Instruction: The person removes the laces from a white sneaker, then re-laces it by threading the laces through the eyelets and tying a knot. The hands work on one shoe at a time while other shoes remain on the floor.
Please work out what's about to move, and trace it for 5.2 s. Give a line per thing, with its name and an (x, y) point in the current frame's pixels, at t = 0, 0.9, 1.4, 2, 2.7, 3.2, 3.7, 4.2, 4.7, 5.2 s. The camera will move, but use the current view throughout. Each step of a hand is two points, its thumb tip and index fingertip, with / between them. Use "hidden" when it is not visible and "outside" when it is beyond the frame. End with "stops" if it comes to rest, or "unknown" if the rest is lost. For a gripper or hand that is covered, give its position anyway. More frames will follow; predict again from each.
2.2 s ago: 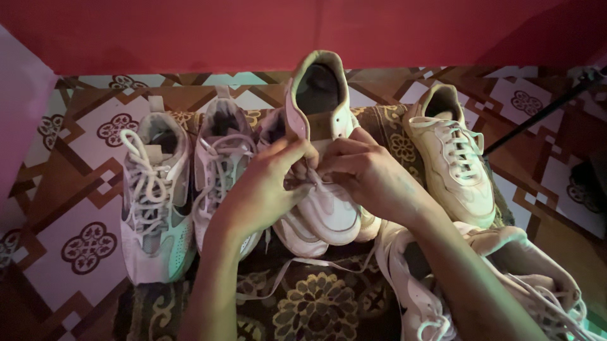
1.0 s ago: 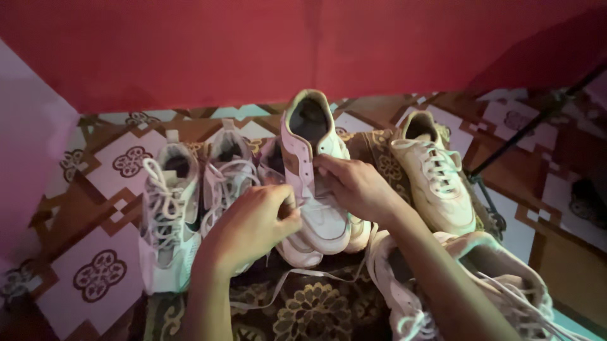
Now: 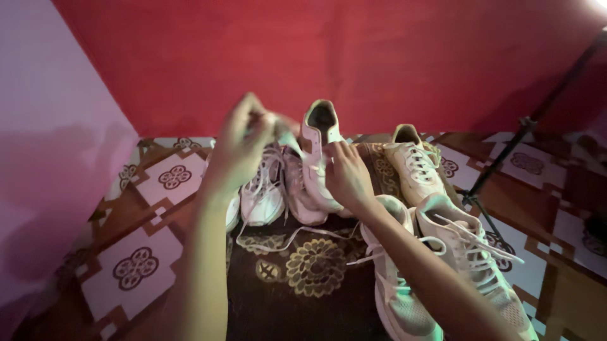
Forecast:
white sneaker with tan side patch: (321, 156) (319, 171) (316, 171) (312, 171) (320, 181) stops
flat white shoelace: (292, 144) (309, 248) (270, 190) (249, 185) (286, 192) (387, 144) (324, 88) (329, 63) (316, 83) (339, 96)
left hand: (270, 111)/(263, 123) (308, 191)/(302, 193) (232, 194)/(223, 208) (183, 181)/(181, 196) (158, 146)/(177, 163) outside outside outside outside outside
right hand: (332, 166)/(330, 151) (312, 166)/(338, 130) (314, 166)/(337, 133) (316, 160)/(335, 128) (249, 231)/(255, 227) outside outside outside outside outside

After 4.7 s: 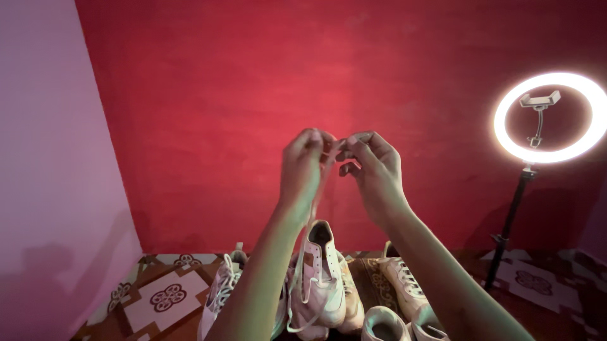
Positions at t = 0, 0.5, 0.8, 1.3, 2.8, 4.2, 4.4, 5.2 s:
white sneaker with tan side patch: (322, 275) (322, 275) (322, 275) (323, 262) (321, 268) (318, 260) (314, 276) (313, 272)
flat white shoelace: (316, 208) (332, 214) (331, 228) (316, 311) (297, 316) hidden (335, 151) (333, 169)
left hand: (315, 133)/(331, 144) (326, 158)/(331, 153) (325, 161)/(331, 162) (314, 253)/(309, 254) (277, 291)/(279, 295) unknown
right hand: (353, 143)/(349, 145) (334, 160)/(329, 160) (335, 172)/(329, 172) (324, 259)/(317, 248) (329, 265)/(317, 250) (332, 259)/(321, 237) (329, 274)/(326, 259) (306, 290)/(314, 275)

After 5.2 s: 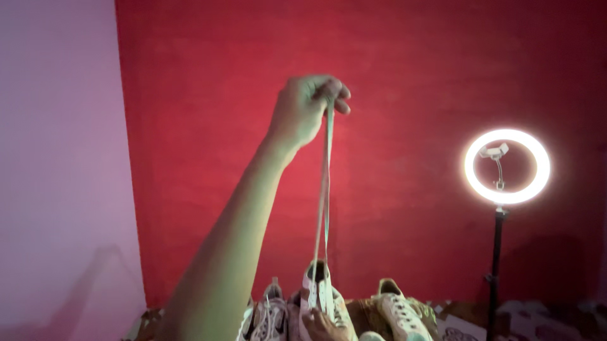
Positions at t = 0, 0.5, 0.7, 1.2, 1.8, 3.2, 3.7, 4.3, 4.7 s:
white sneaker with tan side patch: (318, 303) (318, 286) (323, 296) (324, 289) (331, 303) (316, 298) (316, 298) (327, 251) (328, 251)
flat white shoelace: (325, 194) (329, 174) (328, 185) (323, 186) (318, 188) (325, 192) (330, 235) (336, 269) (334, 270)
left hand: (338, 79)/(347, 96) (339, 52)/(349, 70) (338, 63)/(346, 81) unknown
right hand: (311, 323)/(320, 308) (319, 300)/(312, 276) (321, 309)/(309, 283) (321, 310)/(322, 307) (303, 270)/(314, 273) (331, 87)/(318, 98) (343, 124)/(333, 131) (335, 236)/(334, 228) (333, 239)/(331, 230)

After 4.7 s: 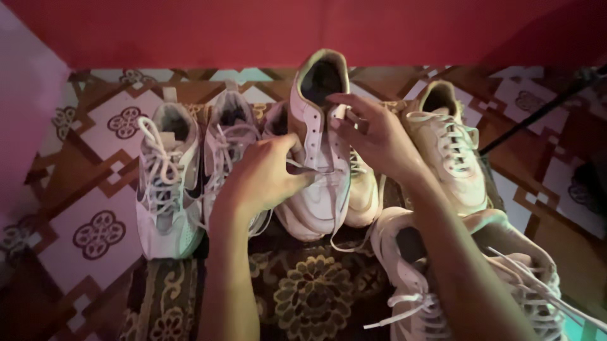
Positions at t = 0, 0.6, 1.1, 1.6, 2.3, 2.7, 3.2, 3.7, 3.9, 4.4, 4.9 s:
white sneaker with tan side patch: (320, 142) (314, 164) (313, 172) stops
flat white shoelace: (332, 182) (321, 190) (321, 198) (323, 203) (326, 202) (330, 190) (315, 190) (310, 195) (313, 198) stops
left hand: (310, 178)/(297, 159) (309, 190)/(299, 187) (305, 201)/(294, 196) (304, 206)/(295, 206) (294, 203)/(287, 196) (310, 190)/(299, 188) (312, 196)/(297, 194) (308, 199)/(295, 189) (298, 196)/(295, 181) (307, 179)/(314, 152) (309, 169)/(307, 140)
right hand: (333, 125)/(329, 102) (329, 196)/(342, 177) (341, 202)/(347, 197) (342, 209)/(348, 201) (344, 190)/(349, 185) (353, 165)/(346, 165) (323, 196)/(320, 190) (318, 204)/(315, 195) (320, 205)/(316, 194) (318, 210)/(319, 202) (308, 207)/(318, 203)

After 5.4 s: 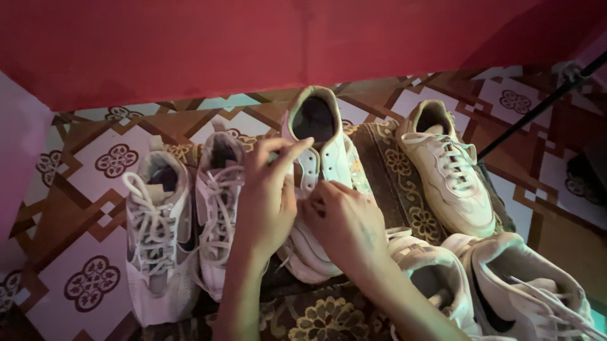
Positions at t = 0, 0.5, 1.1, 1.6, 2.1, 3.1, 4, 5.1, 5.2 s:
flat white shoelace: (305, 197) (306, 212) (305, 205) (316, 212) (319, 214) (322, 206) (346, 156) (344, 158) (359, 144)
left hand: (290, 171)/(307, 138) (299, 200)/(292, 197) (305, 206)/(300, 194) (300, 190)/(319, 155) (296, 186)/(323, 149) (301, 185)/(313, 155) (297, 196)/(317, 167) stops
right hand: (303, 206)/(316, 205) (309, 214)/(322, 200) (308, 207)/(316, 189) (329, 204)/(321, 198) (326, 209)/(315, 196) (333, 209)/(318, 191) (412, 111)/(401, 115) (399, 107)/(395, 113) (436, 71)/(443, 75)

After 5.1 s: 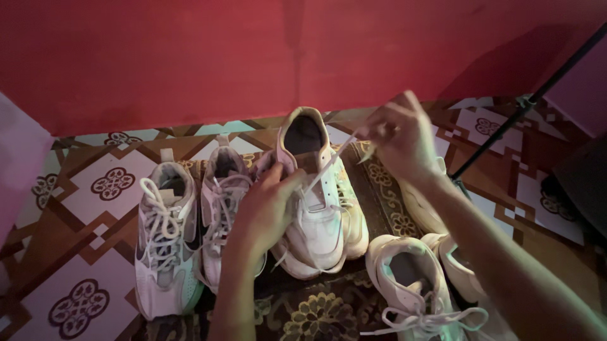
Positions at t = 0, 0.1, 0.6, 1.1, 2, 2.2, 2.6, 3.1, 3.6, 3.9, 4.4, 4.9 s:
flat white shoelace: (328, 168) (341, 156) (320, 200) (320, 172) (316, 203) (324, 184) (320, 205) (315, 210) (311, 211) (311, 204) (302, 212) (305, 213)
left hand: (289, 202)/(302, 173) (288, 200)/(302, 173) (294, 200)/(303, 174) (289, 196)/(303, 175) (293, 204)/(302, 179) (298, 199)/(306, 182) (302, 216)/(303, 200) (302, 214)/(295, 207) (305, 202)/(306, 178) (302, 207)/(304, 180) (294, 204)/(276, 186) (285, 196)/(309, 164)
right hand: (373, 123)/(370, 128) (402, 94)/(408, 97) (320, 193)/(310, 175) (349, 134)/(343, 138) (316, 197)/(307, 182) (338, 189)/(338, 173) (327, 225)/(324, 202) (329, 221)/(326, 211) (321, 230)/(315, 211) (314, 227)/(308, 212) (316, 206)/(307, 187) (316, 201)/(307, 190)

